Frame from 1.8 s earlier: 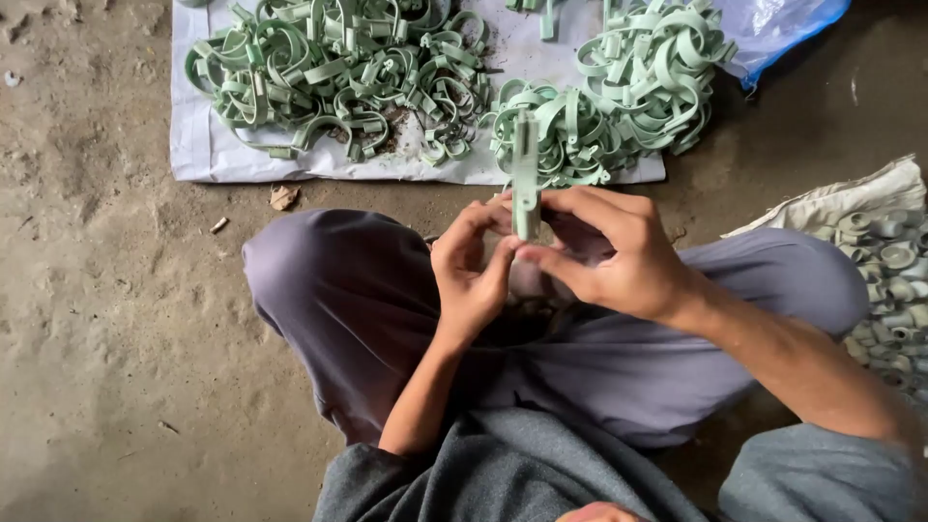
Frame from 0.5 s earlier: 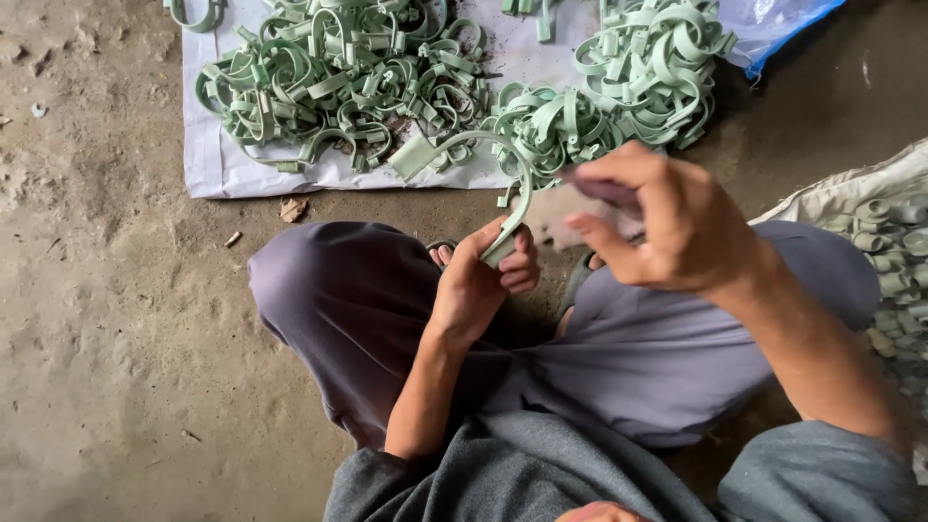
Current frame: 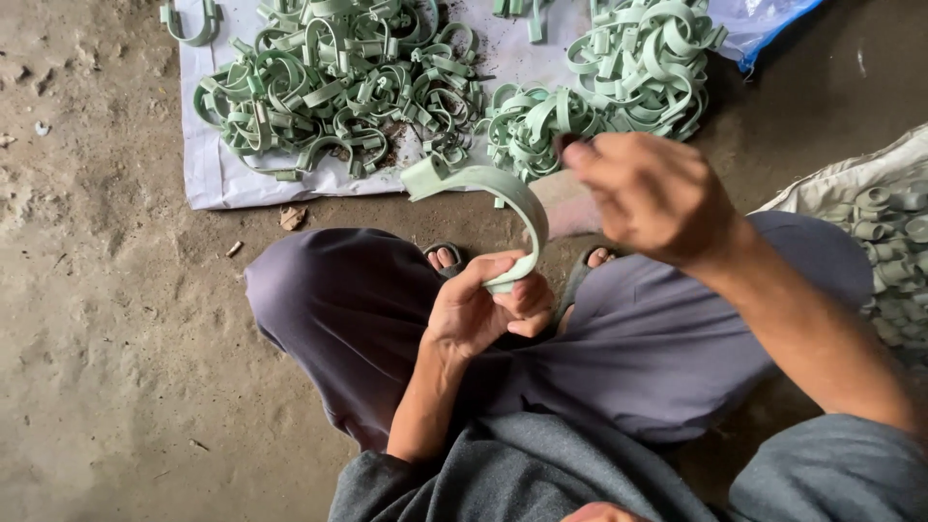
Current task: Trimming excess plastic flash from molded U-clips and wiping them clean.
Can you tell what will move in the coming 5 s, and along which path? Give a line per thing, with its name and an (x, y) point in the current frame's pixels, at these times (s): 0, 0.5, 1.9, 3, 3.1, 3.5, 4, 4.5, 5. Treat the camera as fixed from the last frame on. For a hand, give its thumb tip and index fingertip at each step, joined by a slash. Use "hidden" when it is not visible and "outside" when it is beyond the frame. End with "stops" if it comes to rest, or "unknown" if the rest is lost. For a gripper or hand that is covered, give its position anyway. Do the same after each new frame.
pale green plastic U-clip: (510, 191) (514, 191) (509, 177) (502, 233) (506, 236) (508, 238) (505, 231) (492, 230) (509, 205)
stained pink rag: (568, 200) (554, 233) (578, 256) (573, 203) (595, 194) (552, 196) (568, 198) (557, 218) (599, 212)
left hand: (511, 260)/(524, 293) (510, 260)/(516, 299) (464, 217)/(480, 205) (496, 236)/(491, 231) (500, 232)/(499, 236) (494, 233)/(500, 257) (473, 237)/(487, 246) (506, 235)/(503, 229) (506, 225)/(509, 223)
right hand: (587, 173)/(582, 168) (565, 222)/(562, 220) (580, 214)/(551, 213) (556, 228)/(549, 178) (587, 206)/(599, 159) (535, 210)/(531, 207) (583, 156)/(570, 151) (560, 171)/(546, 153) (566, 198)/(545, 166)

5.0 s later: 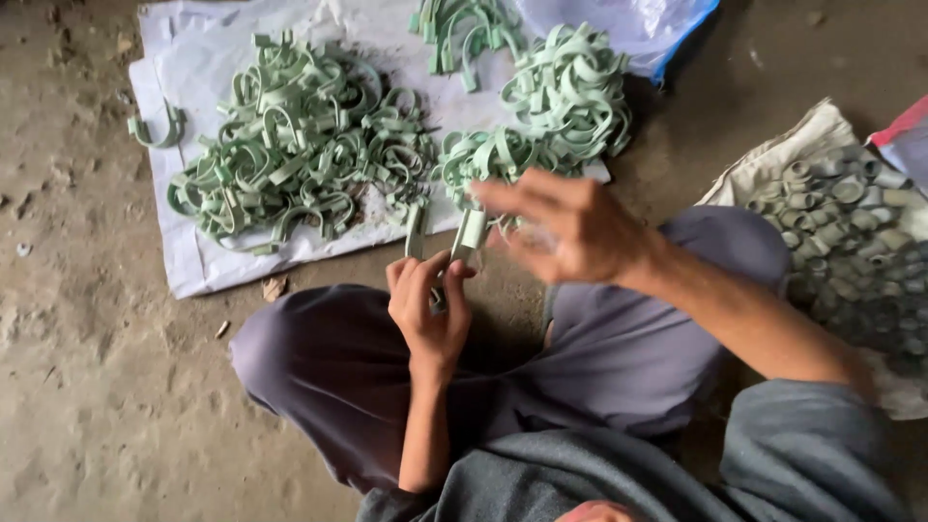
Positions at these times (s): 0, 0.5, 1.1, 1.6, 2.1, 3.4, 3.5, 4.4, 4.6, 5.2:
pale green plastic U-clip: (452, 244) (455, 253) (400, 183) outside (576, 55) hidden hidden hidden hidden hidden
stained pink rag: (531, 235) (511, 276) (510, 265) (502, 259) (508, 229) (463, 205) (463, 202) (439, 195) (458, 188) (466, 194)
left hand: (453, 262)/(456, 259) (449, 257)/(445, 249) (506, 252)/(511, 264) (491, 260)/(497, 270) (498, 250)/(502, 263) (447, 294)/(418, 251) (444, 299)/(389, 210) (454, 160)/(406, 103) (369, 167)/(425, 114) (462, 189)/(428, 132)
right hand: (501, 229)/(475, 205) (486, 233)/(482, 228) (476, 222)/(472, 208) outside (626, 55)/(608, 45) (509, 138)/(519, 151) (504, 149)/(506, 161) (470, 126)/(475, 101) (520, 111)/(488, 90) (496, 148)/(529, 150)

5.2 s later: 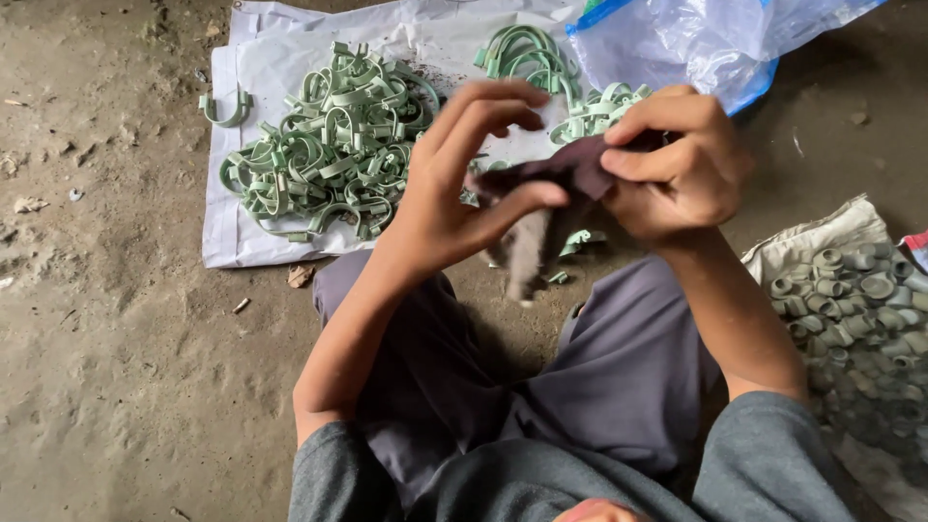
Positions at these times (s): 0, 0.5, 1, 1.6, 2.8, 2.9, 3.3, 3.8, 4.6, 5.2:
stained pink rag: (548, 196) (535, 187) (519, 220) (517, 201) (508, 216) (509, 213) (528, 224) (508, 227) hidden hidden
left hand: (554, 187)/(531, 133) (543, 161)/(536, 153) (507, 138)/(522, 138) (534, 171)/(526, 140) (473, 137)/(507, 146) (473, 138)/(510, 150) (533, 167)/(514, 142) (521, 152)/(516, 140) (335, 192)/(320, 180) (332, 159)/(331, 168)
right hand: (588, 158)/(616, 166) (574, 115)/(601, 92) (567, 165)/(535, 142) (538, 150)/(562, 120) (528, 153)/(551, 161) (535, 150)/(553, 164) (551, 163)/(552, 178) (536, 182)/(540, 144) unknown

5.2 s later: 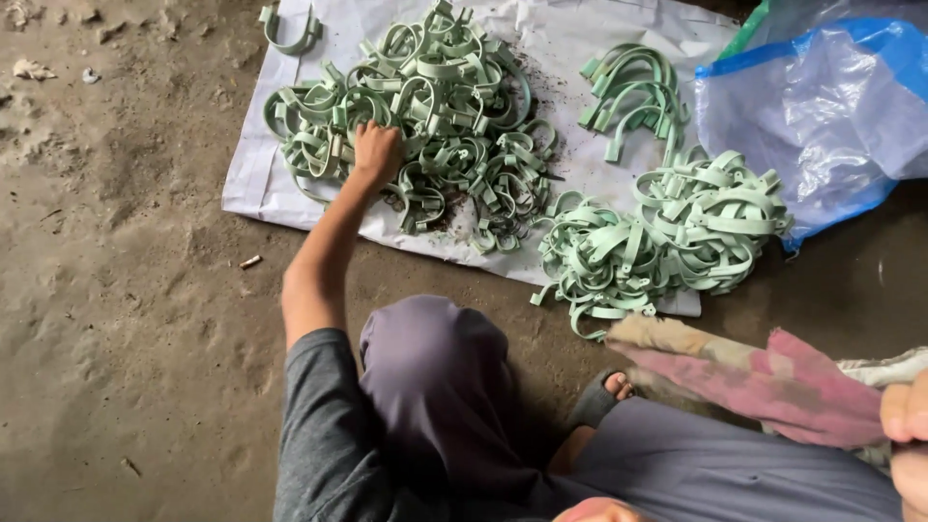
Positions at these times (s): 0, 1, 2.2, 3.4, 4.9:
stained pink rag: hidden (734, 482) (669, 446) (663, 449) (634, 430)
pale green plastic U-clip: hidden (663, 383) (634, 369) (634, 380) (604, 345)
left hand: (399, 141)/(394, 150) (624, 432)/(626, 404) (597, 412)/(599, 429) (586, 423)/(594, 440) (600, 406)/(601, 351)

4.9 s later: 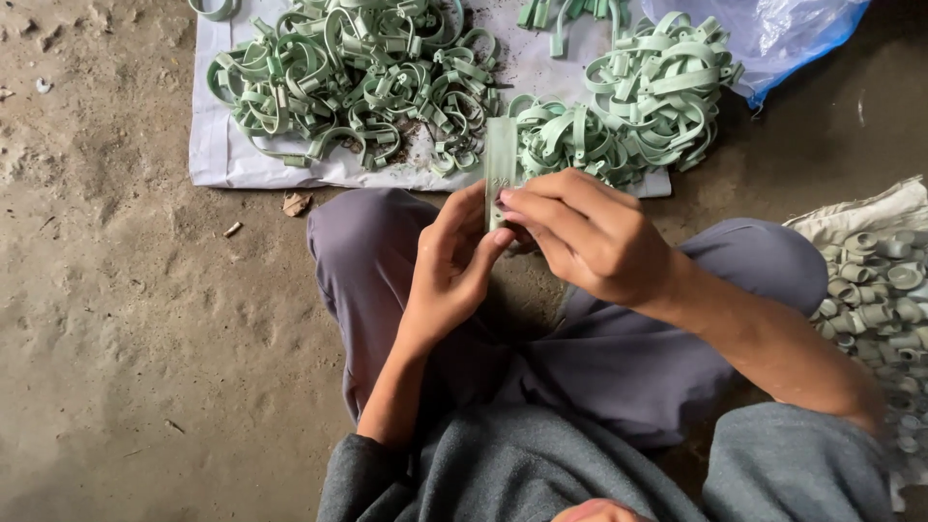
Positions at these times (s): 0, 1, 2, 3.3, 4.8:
stained pink rag: (519, 225) (567, 219) (587, 230) (567, 236) (531, 216)
pale green plastic U-clip: (500, 171) (516, 177) (552, 223) (489, 249) (412, 237)
left hand: (507, 229)/(501, 180) (487, 248)/(510, 199) (522, 274)/(542, 220) (535, 257)/(502, 216) (411, 250)/(403, 233)
right hand: (515, 211)/(506, 194) (588, 163)/(570, 172) (555, 167)/(568, 163) (534, 220)/(535, 210) (506, 207)/(518, 170)

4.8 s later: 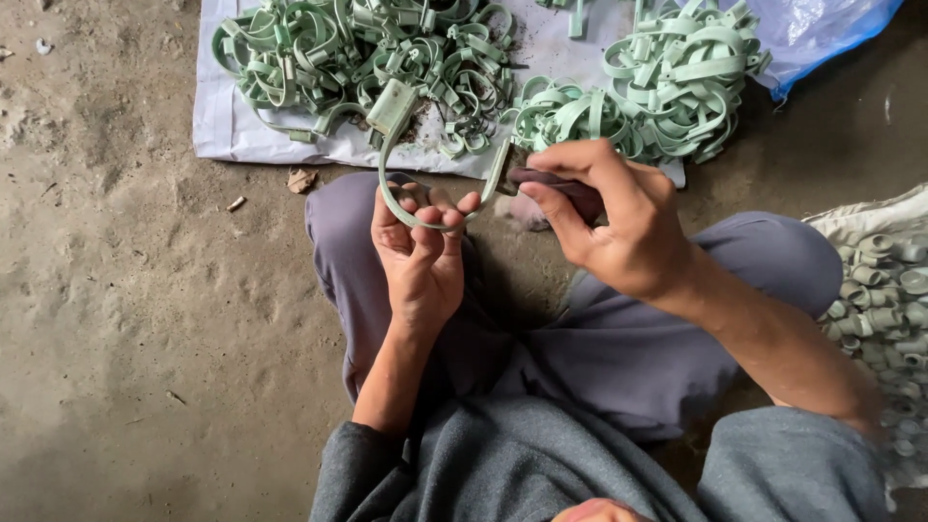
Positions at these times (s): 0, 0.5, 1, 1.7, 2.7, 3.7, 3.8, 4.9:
stained pink rag: (551, 200) (523, 211) (531, 209) (559, 196) (561, 233) (584, 185) (576, 192) (548, 218)
pale green plastic U-clip: (423, 218) (424, 224) (422, 225) (410, 232) (410, 234) (407, 244) (402, 233) (415, 250)
left hand: (422, 231)/(414, 212) (436, 235)/(420, 217) (432, 232)/(416, 222) (417, 239)/(403, 228) (409, 247)/(401, 228) (431, 249)/(399, 236) (402, 247)/(389, 223) (449, 278)/(430, 254)
right hand: (525, 190)/(540, 150) (520, 197)/(512, 178) (541, 152)/(534, 143) (569, 138)/(561, 134) (582, 178)/(575, 177) (571, 120)/(576, 116) (580, 135)/(585, 131) (525, 190)/(526, 182)

